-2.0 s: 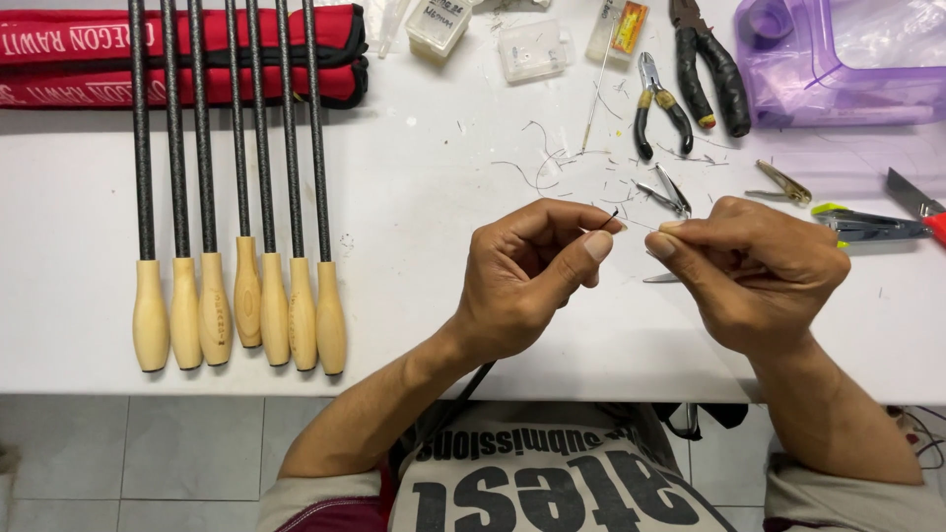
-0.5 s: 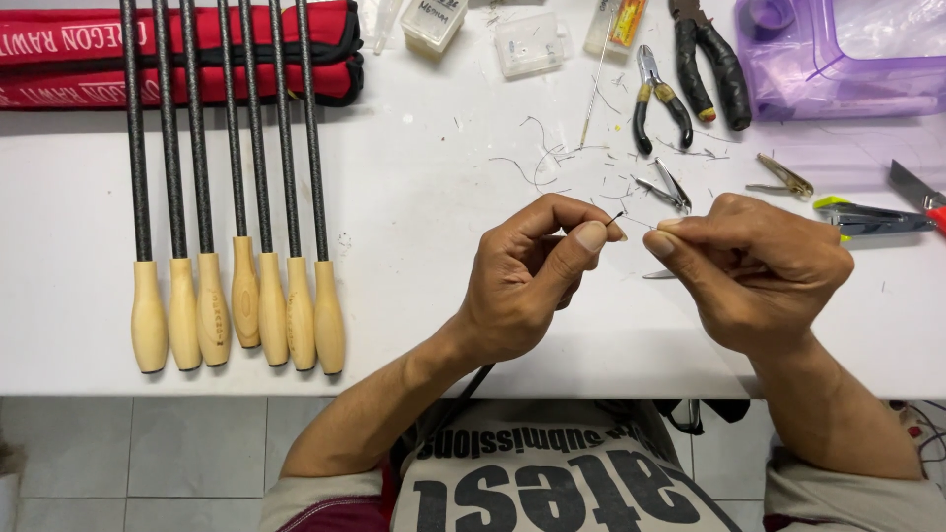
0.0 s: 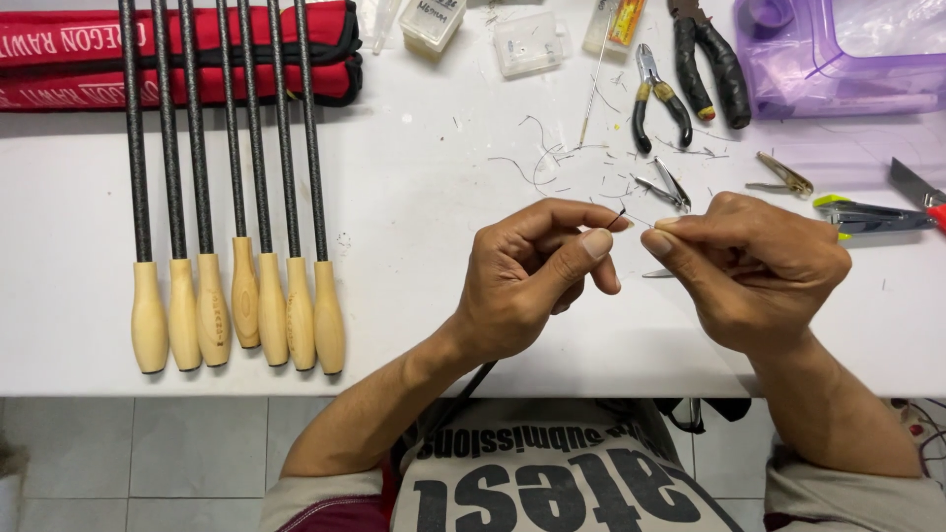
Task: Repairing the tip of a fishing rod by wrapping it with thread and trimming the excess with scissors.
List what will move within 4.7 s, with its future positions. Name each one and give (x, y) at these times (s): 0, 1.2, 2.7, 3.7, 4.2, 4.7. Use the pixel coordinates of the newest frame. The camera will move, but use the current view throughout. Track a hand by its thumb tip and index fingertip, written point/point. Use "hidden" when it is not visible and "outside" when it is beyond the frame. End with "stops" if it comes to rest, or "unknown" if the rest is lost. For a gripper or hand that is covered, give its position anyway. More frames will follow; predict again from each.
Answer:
left hand: (598, 240)/(620, 227) (612, 253)/(623, 246) (609, 245)/(624, 257) (630, 256)/(621, 240) (618, 248)/(616, 247) (612, 238)/(612, 241)
right hand: (649, 229)/(673, 229) (644, 237)/(666, 231) (638, 237)/(659, 228) (627, 241)/(647, 233) (625, 241)/(643, 235) (649, 238)/(657, 225)

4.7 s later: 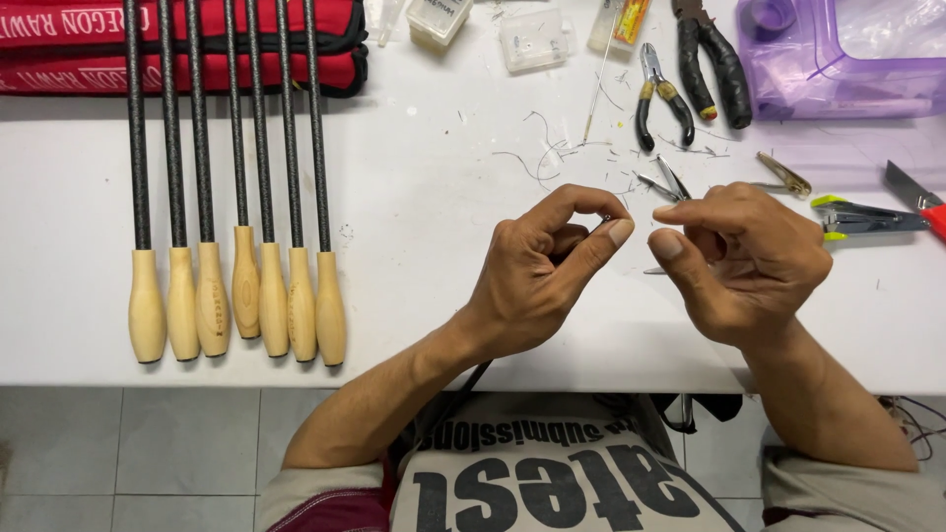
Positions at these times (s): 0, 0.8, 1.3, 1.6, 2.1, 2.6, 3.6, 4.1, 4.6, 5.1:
black fishing rod with wooden handle: (476, 375) (455, 368) stops
long thin metal needle: (597, 87) (597, 87) (602, 65) (595, 72) (579, 68) (582, 68) (647, 225) (649, 225) (673, 209) (613, 56)
left hand: (623, 230)/(623, 233) (572, 191)/(574, 196) (573, 190)/(572, 198) stops
right hand: (658, 231)/(665, 219) (600, 71)/(627, 86) (610, 71)/(626, 98) (602, 71)/(602, 85) (586, 63)/(591, 79) (588, 62)/(593, 75) (676, 220)/(684, 220) (677, 222)/(686, 222) (705, 205)/(707, 208) (620, 50)/(632, 66)

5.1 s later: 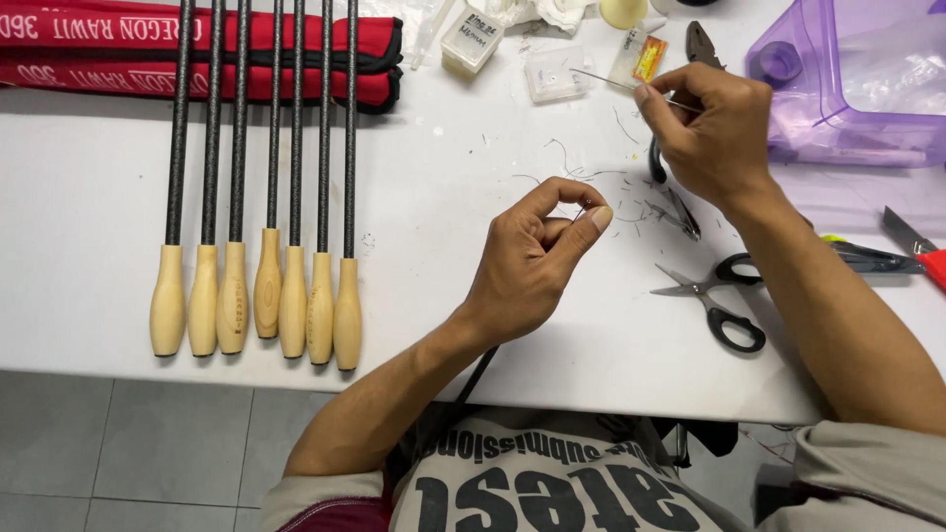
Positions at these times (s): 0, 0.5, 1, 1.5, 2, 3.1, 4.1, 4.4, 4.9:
long thin metal needle: (641, 92) (615, 93) (619, 89) (688, 165) (714, 198) (692, 237) (703, 239) (690, 242) (695, 176)
left hand: (605, 214)/(601, 225) (604, 215)/(601, 225) (605, 215)/(600, 225) (604, 216)/(598, 224) (576, 225)/(581, 196) (589, 225)/(585, 193) (586, 220)/(588, 183) (587, 221)/(588, 184) (580, 203)/(573, 186)
right hand: (642, 86)/(652, 102) (611, 86)/(622, 102) (617, 84)/(628, 100) (700, 165)/(707, 171) (732, 205)/(738, 209) (711, 241)/(719, 244) (722, 240)/(727, 247) (709, 242)/(716, 250) (710, 177)/(716, 183)

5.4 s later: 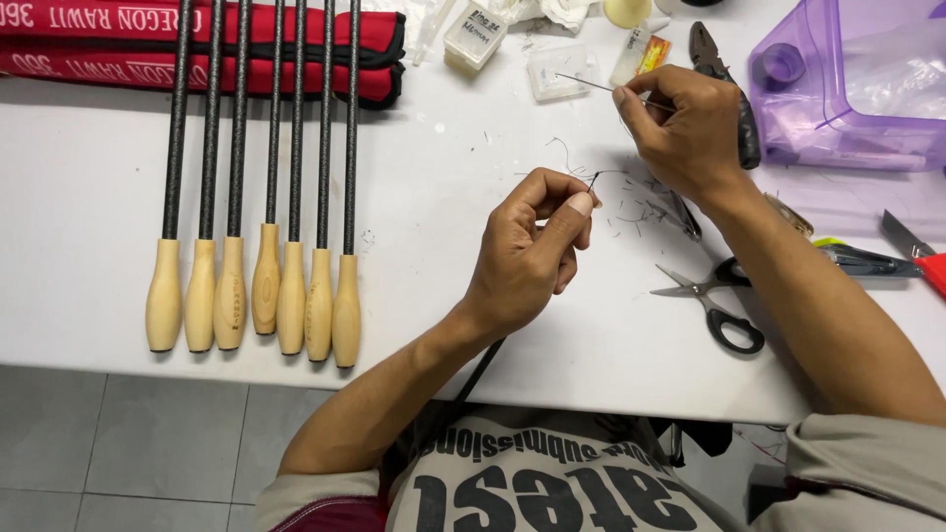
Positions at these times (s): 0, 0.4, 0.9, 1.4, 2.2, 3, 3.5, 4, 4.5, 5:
long thin metal needle: (621, 92) (618, 89) (716, 226) (693, 228) (691, 230) (694, 230) (700, 232) (732, 183) (652, 118) (630, 109)
left hand: (583, 200)/(590, 211) (586, 200)/(593, 212) (589, 203)/(603, 209) (589, 205)/(598, 209) (592, 206)/(595, 207) (590, 204)/(598, 209) (591, 203)/(603, 206) (594, 204)/(607, 208) stops
right hand: (619, 88)/(629, 100) (618, 85)/(627, 101) (738, 226)/(739, 235) (710, 233)/(719, 236) (705, 242)/(712, 239) (709, 238)/(717, 238) (716, 238)/(723, 243) (752, 193)/(758, 222) (649, 133)/(662, 153) (624, 119)/(645, 138)

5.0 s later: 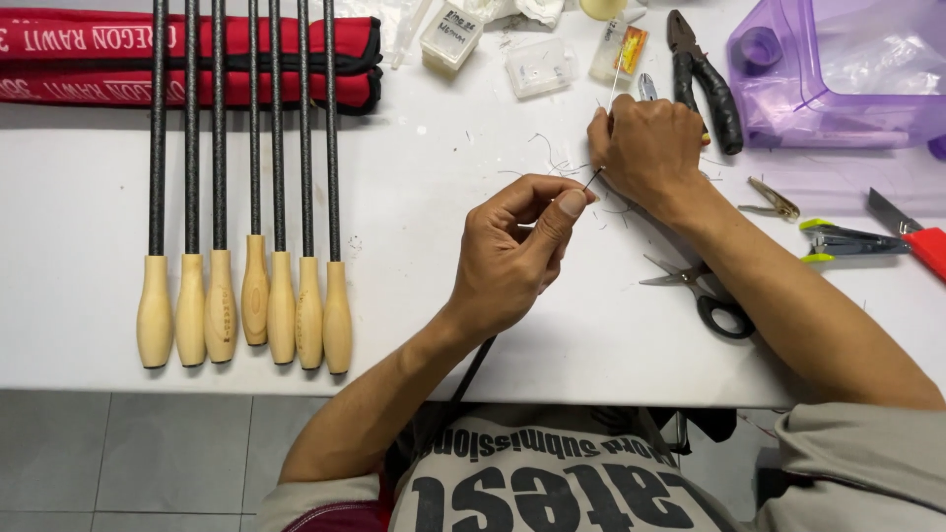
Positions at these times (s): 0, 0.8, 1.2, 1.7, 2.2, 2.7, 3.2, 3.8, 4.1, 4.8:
black fishing rod with wooden handle: (475, 366) (476, 369) (476, 372) (478, 371) (482, 369) (482, 363) (477, 356) (499, 316) (511, 287) (545, 227)
black-handled scissors: (702, 284) (707, 294) (710, 287) (716, 195) (718, 197) (731, 269) (747, 248) stops
left hand: (577, 200)/(590, 205) (573, 207)/(585, 203) (575, 210)/(586, 204) (576, 212)/(587, 207) (581, 211)/(592, 206) (576, 197)/(592, 188) (576, 181)/(589, 186) (571, 173)/(573, 154) (568, 165)/(567, 141) (580, 160)/(584, 211)
right hand: (606, 111)/(628, 129) (712, 333)/(702, 273) (736, 322)/(716, 268) (742, 253)/(719, 174) (748, 248)/(719, 162) (731, 300)/(736, 234) (495, 343)/(505, 370) (503, 283)/(490, 324) (514, 256)/(507, 306) (595, 137)/(568, 177)

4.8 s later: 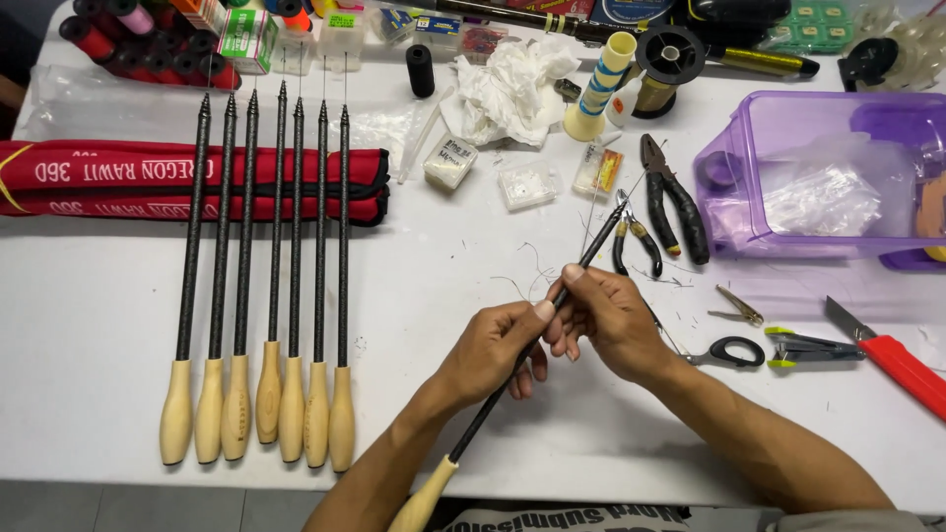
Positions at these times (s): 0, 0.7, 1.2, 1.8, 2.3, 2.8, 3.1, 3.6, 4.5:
black fishing rod with wooden handle: (525, 350) (532, 326) (523, 335) (508, 324) (515, 333) (301, 363) (123, 306) (153, 263) (165, 265)
left hand: (553, 300)/(559, 338) (541, 304)/(563, 313) (544, 306)/(564, 308) (526, 290)/(544, 284) (532, 299)/(552, 291) (316, 311)/(340, 287) (140, 261)/(152, 243) (162, 217)/(166, 214) (123, 216)/(108, 219)
right hand: (569, 269)/(546, 300) (584, 308)/(583, 318) (600, 302)/(596, 313) (587, 315)/(585, 329) (589, 319)/(588, 333) (568, 333)/(569, 342) (567, 337)/(569, 339) (561, 334)/(566, 341) (573, 331)/(578, 334)

